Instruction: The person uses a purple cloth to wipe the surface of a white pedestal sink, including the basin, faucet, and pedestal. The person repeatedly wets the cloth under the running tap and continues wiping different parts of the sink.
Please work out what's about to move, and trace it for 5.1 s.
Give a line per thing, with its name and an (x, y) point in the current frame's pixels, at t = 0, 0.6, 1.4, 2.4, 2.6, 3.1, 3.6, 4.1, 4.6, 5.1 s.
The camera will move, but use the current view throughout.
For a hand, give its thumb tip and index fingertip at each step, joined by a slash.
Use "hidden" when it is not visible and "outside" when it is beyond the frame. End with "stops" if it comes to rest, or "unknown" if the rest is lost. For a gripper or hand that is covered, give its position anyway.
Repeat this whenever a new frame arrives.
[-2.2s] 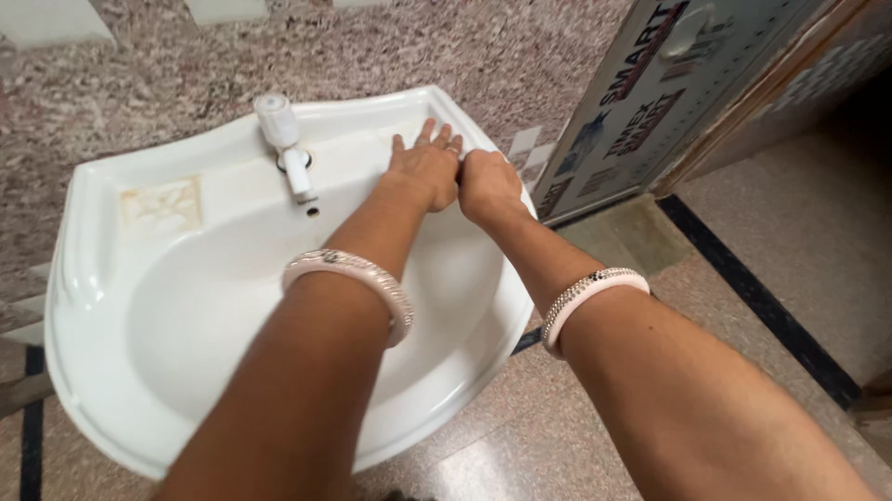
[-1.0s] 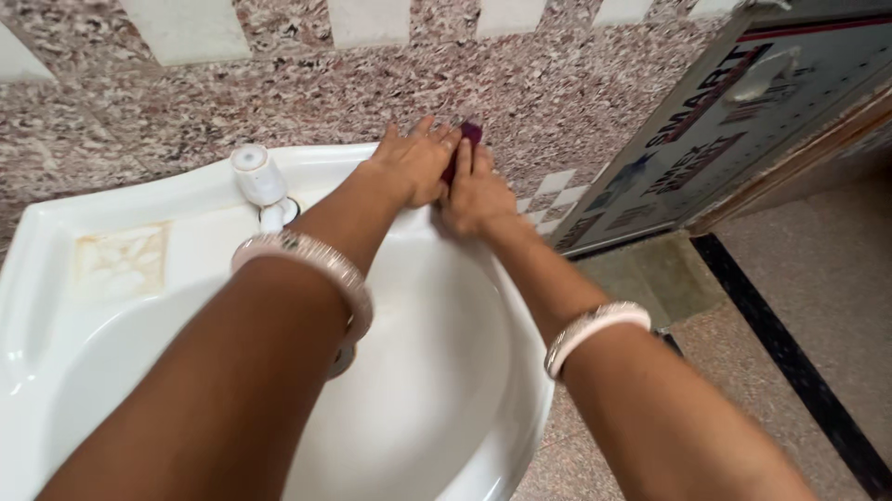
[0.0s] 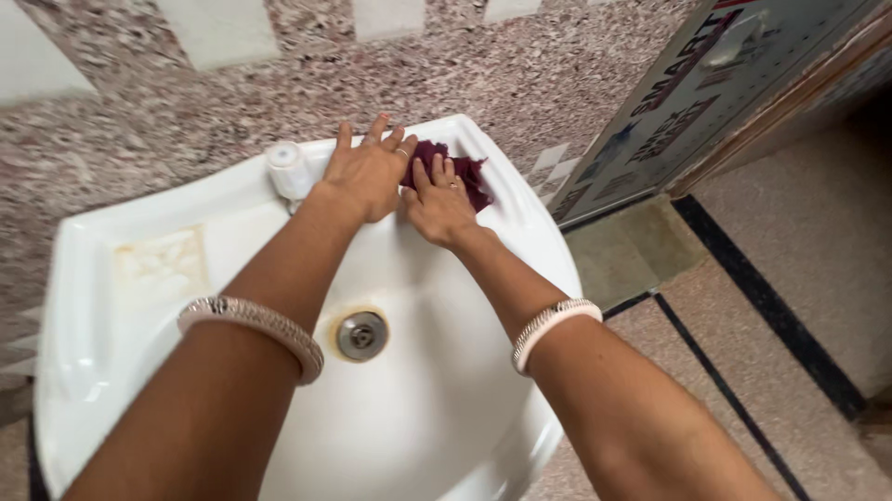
purple cloth: (449, 174) (397, 192) (402, 183) (355, 196) (367, 214) hidden hidden hidden (390, 259) (318, 235)
left hand: (388, 187)/(410, 134) (354, 176)/(367, 165) (360, 174)/(380, 141) (332, 143)/(348, 130) (333, 134)/(349, 138) (346, 140)/(341, 162) (350, 168)/(343, 161) (364, 154)/(340, 135) (366, 164)/(347, 146) (346, 156)/(336, 150)
right hand: (407, 193)/(422, 160) (388, 214)/(385, 177) (361, 209)/(361, 184) (349, 177)/(343, 165) (357, 185)/(358, 188) (313, 217)/(333, 188) (310, 222)/(347, 199) (339, 228)/(351, 203) (340, 231)/(358, 211) (298, 205)/(309, 233)

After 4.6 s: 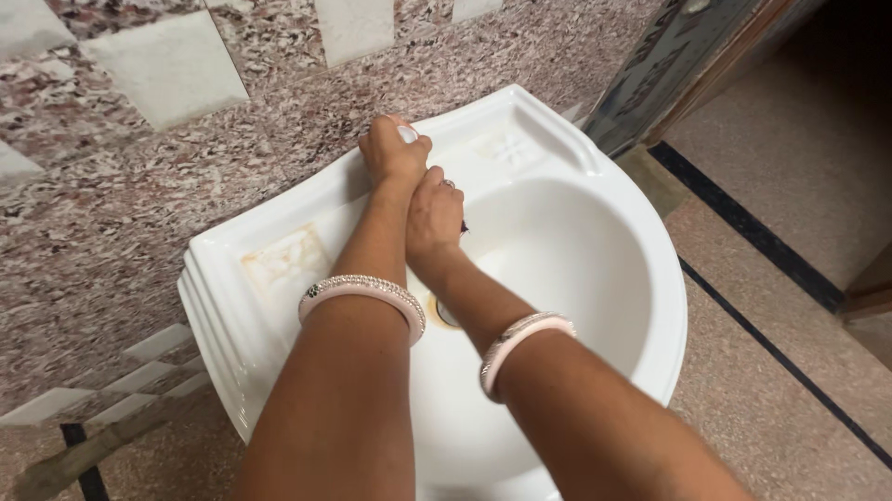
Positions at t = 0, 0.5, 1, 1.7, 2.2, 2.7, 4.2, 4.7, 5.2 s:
purple cloth: (463, 225) (405, 211) (409, 225) (435, 240) (399, 118) hidden (386, 127) (376, 137) (435, 144)
left hand: (424, 140)/(402, 126) (408, 134)/(397, 130) (410, 137)/(389, 128) (420, 148)/(389, 128) (346, 70)/(400, 119) (363, 64)/(371, 100) (377, 45)/(389, 89) (364, 41)/(391, 110) (410, 48)/(411, 77)
right hand: (412, 207)/(424, 186) (386, 184)/(393, 212) (406, 174)/(413, 199) (445, 196)/(442, 223) (389, 146)/(403, 106) (376, 137)/(386, 129) (393, 160)/(384, 130) (372, 116)/(394, 129) (412, 160)/(438, 133)

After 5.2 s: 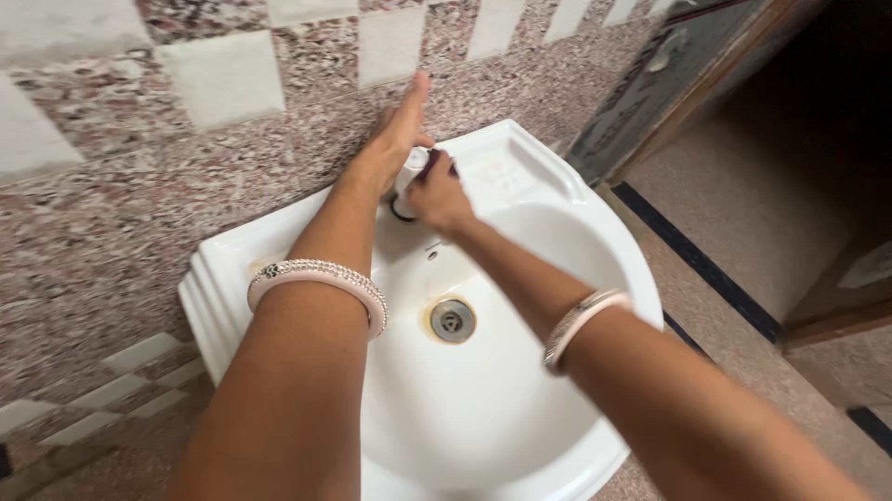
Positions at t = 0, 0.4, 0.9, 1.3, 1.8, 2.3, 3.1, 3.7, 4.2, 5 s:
purple cloth: (436, 166) (413, 184) (410, 189) (409, 183) (424, 198) (429, 166) (422, 186) (399, 147) (401, 132) (389, 147)
left hand: (422, 78)/(415, 104) (434, 162)/(439, 143) (432, 162)/(443, 143) (427, 159)/(438, 140) (438, 157)/(444, 140) (435, 128)/(443, 122) (447, 141)/(440, 143) (392, 87)/(391, 106) (359, 155)/(364, 143) (343, 175)/(359, 154)
right hand: (414, 179)/(438, 156) (410, 197)/(425, 182) (415, 193)/(425, 190) (398, 197)/(418, 185) (408, 201)/(428, 203) (415, 195)/(423, 164) (403, 210)/(430, 191) (389, 153)/(399, 110) (371, 182)/(377, 185) (369, 198)/(365, 187)

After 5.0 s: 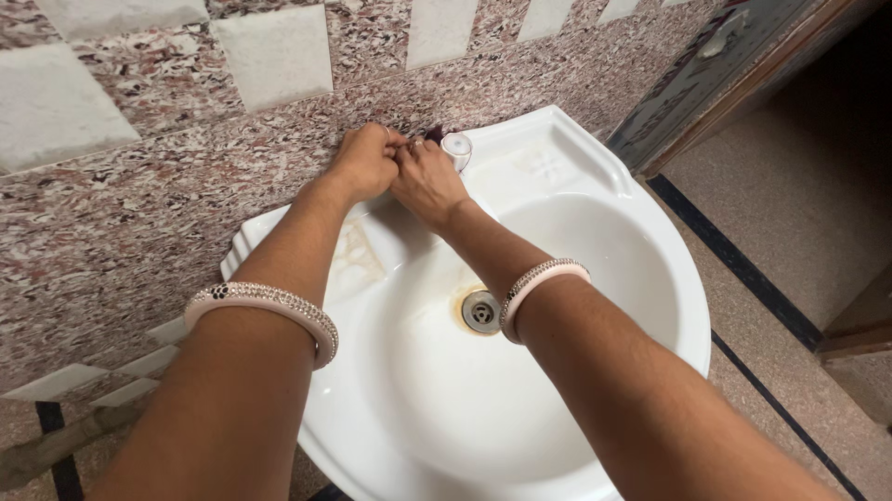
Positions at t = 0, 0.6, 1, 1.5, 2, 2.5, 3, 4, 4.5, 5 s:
purple cloth: (432, 138) (403, 209) (440, 211) (406, 224) (441, 177) (450, 201) (477, 204) (446, 187) (422, 196) (414, 227)
left hand: (385, 164)/(402, 143) (387, 183)/(403, 167) (405, 215)/(399, 185) (384, 183)/(407, 163) (414, 190)/(424, 180) (412, 227)/(428, 208) (421, 228)/(434, 211) (401, 204)/(414, 191) (391, 195)/(396, 189) (410, 192)/(410, 181)
right hand: (409, 188)/(405, 177) (412, 210)/(407, 209) (430, 189)/(438, 172) (397, 221)/(400, 210) (397, 217)/(426, 179) (411, 240)/(439, 197) (430, 231)/(472, 198) (387, 213)/(430, 188) (369, 221)/(417, 198) (392, 205)/(418, 185)

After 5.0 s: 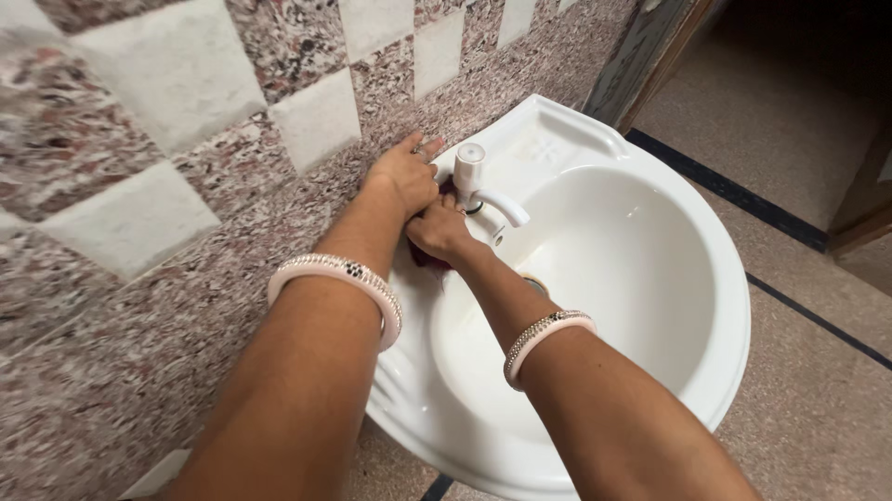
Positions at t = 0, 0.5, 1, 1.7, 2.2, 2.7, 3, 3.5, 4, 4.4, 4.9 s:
purple cloth: (431, 234) (410, 225) (455, 205) (419, 194) (373, 242) (338, 257) (360, 276) (370, 260) (363, 264) (343, 289) (338, 290)
left hand: (420, 202)/(417, 192) (405, 210)/(407, 201) (413, 218)/(426, 198) (401, 186)/(408, 170) (376, 210)/(368, 206) (340, 224)/(375, 194) (336, 228)/(374, 199) (332, 249)/(354, 217) (339, 252)/(373, 220) (333, 242)/(362, 211) (333, 246)/(362, 216)
right hand: (405, 219)/(422, 194) (393, 249)/(403, 216) (401, 234)/(432, 190) (431, 182)/(448, 161) (386, 231)/(389, 205) (337, 260)/(327, 251) (359, 271)/(338, 262) (306, 289)/(342, 242) (356, 271)/(371, 287) (335, 309)/(336, 251) (329, 301)/(345, 250)

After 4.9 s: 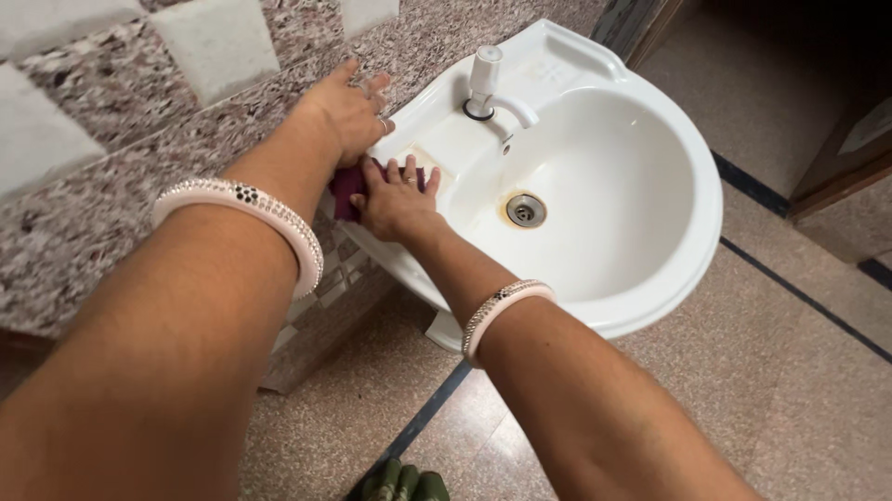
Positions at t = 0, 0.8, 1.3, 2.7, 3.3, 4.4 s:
purple cloth: (362, 191) (413, 192) (422, 189) (405, 166) (427, 247) (378, 221)
left hand: (361, 147)/(387, 124) (369, 160)/(388, 123) (365, 186)/(369, 164) (364, 185)/(386, 139) (409, 197)/(436, 157) (386, 156)/(405, 125)
right hand: (355, 198)/(370, 156) (373, 207)/(394, 154) (359, 203)/(386, 164) (372, 206)/(362, 170) (435, 276)/(407, 241) (385, 252)/(355, 212)

